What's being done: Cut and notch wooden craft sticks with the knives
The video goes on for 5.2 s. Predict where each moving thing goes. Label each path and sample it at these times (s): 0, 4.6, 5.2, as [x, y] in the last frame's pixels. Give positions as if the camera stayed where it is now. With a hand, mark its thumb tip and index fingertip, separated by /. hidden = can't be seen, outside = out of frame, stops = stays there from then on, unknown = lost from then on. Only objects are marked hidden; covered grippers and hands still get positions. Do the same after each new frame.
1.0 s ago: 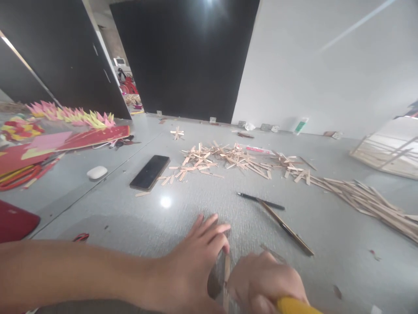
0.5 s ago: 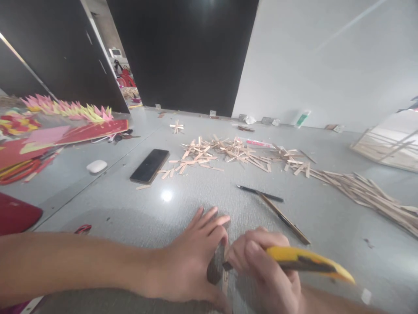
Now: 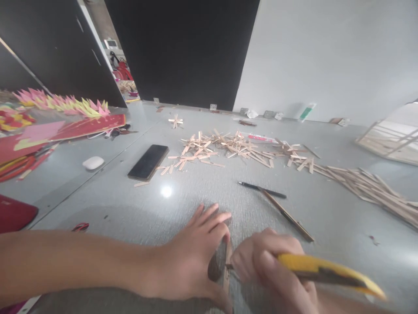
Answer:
yellow utility knife: [304, 269] [299, 179] [299, 179]
slim gold craft knife: [287, 215] [239, 220] [237, 222]
wooden craft stick: [227, 266] [215, 200] [214, 206]
left hand: outside/[231, 252] [197, 215]/[203, 227] [215, 218]/[225, 209]
right hand: [256, 251]/[266, 281] [267, 242]/[235, 216] [255, 236]/[226, 218]

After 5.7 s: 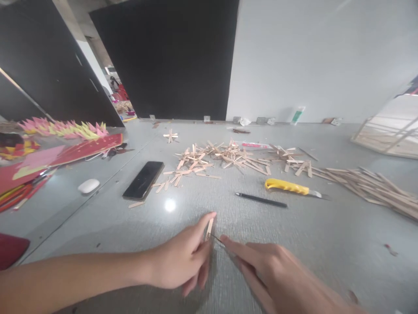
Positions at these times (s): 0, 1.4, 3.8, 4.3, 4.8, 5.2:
slim gold craft knife: hidden [214, 234] [223, 248] [216, 231] [220, 245] [214, 230]
left hand: [212, 241]/[214, 216] [216, 243]/[215, 237] [213, 239]/[201, 259] [206, 242]/[202, 254] [210, 234]/[203, 256] [209, 237]/[203, 251]

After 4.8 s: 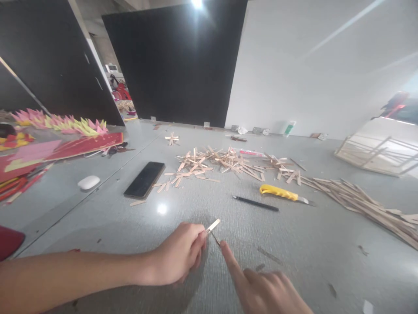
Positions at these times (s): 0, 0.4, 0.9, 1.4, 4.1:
slim gold craft knife: [218, 243] [215, 227] [216, 235] [218, 231] hidden
wooden craft stick: [209, 230] [207, 231] [208, 228] [208, 227] [204, 213]
left hand: [210, 232]/[203, 252] [208, 235]/[202, 248] [213, 232]/[202, 249] [211, 234]/[202, 249] [210, 214]/[213, 245]
right hand: [254, 282]/[221, 245] [240, 224]/[246, 238] [255, 269]/[223, 243] [239, 240]/[235, 248] unknown

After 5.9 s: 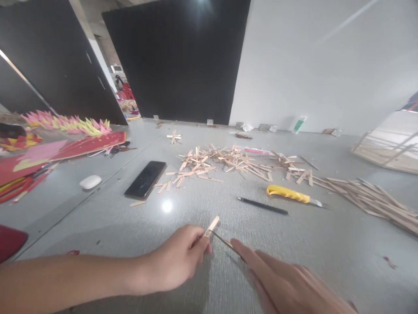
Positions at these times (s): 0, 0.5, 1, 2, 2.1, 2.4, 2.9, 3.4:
slim gold craft knife: hidden hidden [224, 239] [221, 246] [228, 243] [233, 239] [236, 245] [245, 235]
wooden craft stick: [210, 230] [210, 231] [211, 236] [211, 237] [212, 237] [210, 233] [215, 243] [217, 232]
left hand: [216, 237]/[209, 254] [210, 232]/[201, 255] [211, 243]/[199, 257] [211, 247]/[203, 263] [212, 244]/[205, 261] [215, 240]/[203, 257] [212, 249]/[203, 261] [221, 235]/[226, 221]

